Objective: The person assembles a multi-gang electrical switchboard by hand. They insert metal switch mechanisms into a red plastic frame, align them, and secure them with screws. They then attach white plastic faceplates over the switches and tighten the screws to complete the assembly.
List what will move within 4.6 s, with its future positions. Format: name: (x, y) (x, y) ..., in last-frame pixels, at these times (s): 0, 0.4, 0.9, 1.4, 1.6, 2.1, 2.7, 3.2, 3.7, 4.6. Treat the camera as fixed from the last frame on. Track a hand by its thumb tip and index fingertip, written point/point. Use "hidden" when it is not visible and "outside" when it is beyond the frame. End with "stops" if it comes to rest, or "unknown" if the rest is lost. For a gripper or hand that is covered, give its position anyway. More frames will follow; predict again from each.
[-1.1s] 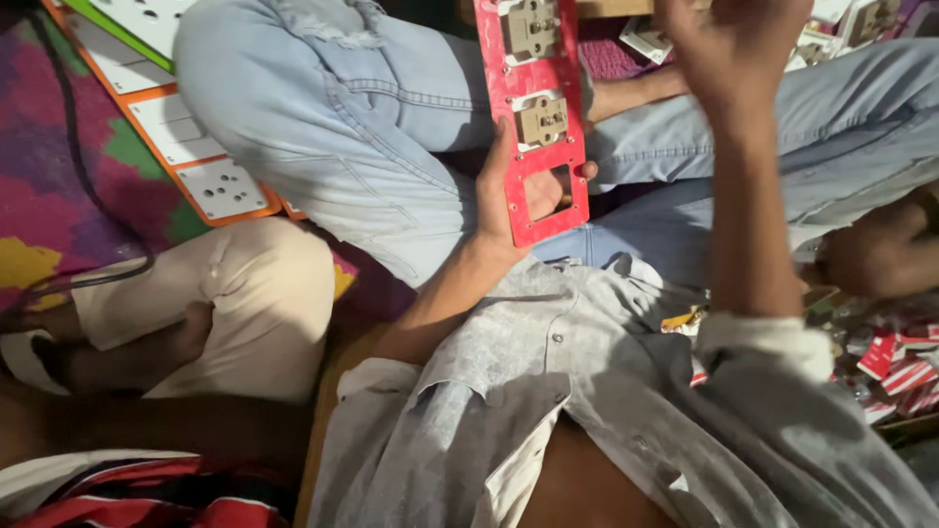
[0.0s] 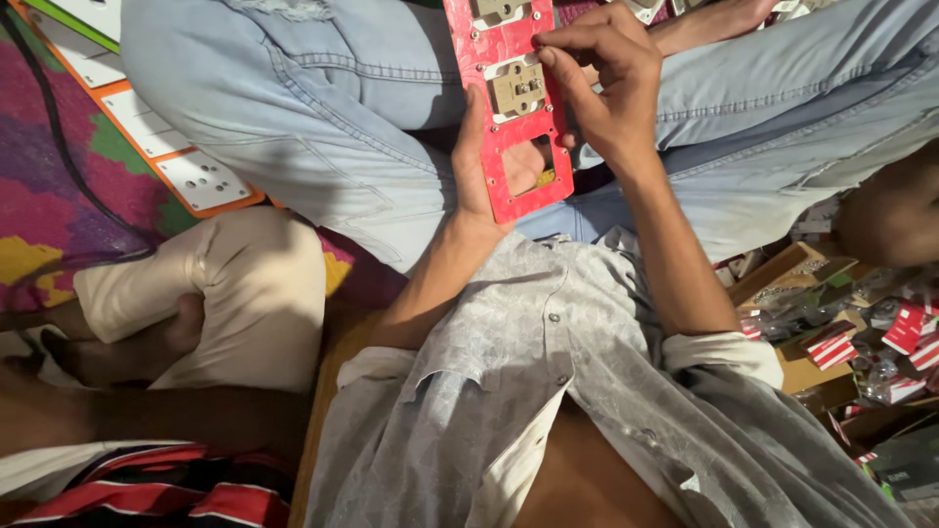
red switchboard frame with white switches: (506, 47) (504, 47) (504, 47) (506, 47) (505, 48) (506, 49) (505, 49) (500, 48) (498, 46) (617, 69)
left hand: (466, 87)/(542, 61) (461, 86)/(540, 68) (460, 89)/(534, 66) (465, 87)/(537, 73) (461, 89)/(535, 69) (465, 88)/(540, 75) (462, 89)/(537, 76) (458, 91)/(535, 75) (455, 93)/(526, 72) (542, 121)/(527, 40)
right hand: (547, 50)/(544, 34) (548, 51)/(546, 36) (546, 64)/(550, 40) (550, 45)/(553, 36) (552, 41)/(554, 32) (548, 45)/(551, 36) (544, 59)/(548, 36) (543, 73)/(552, 48) (544, 73)/(557, 55) (652, 151)/(628, 88)

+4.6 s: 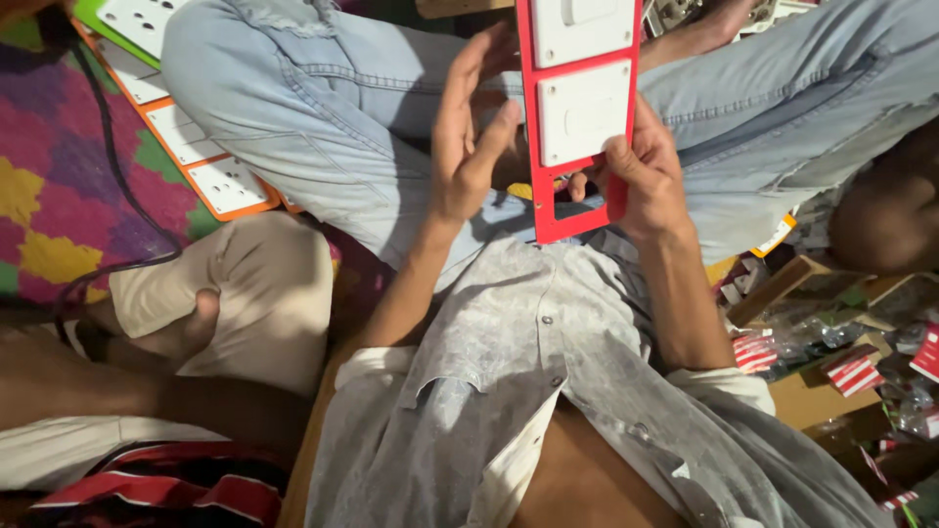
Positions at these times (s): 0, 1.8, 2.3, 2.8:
red switchboard frame with white switches: (581, 67) (425, 85) stops
left hand: (511, 113)/(496, 43) (501, 113)/(489, 72) (506, 118)/(501, 93) (509, 120)/(504, 77)

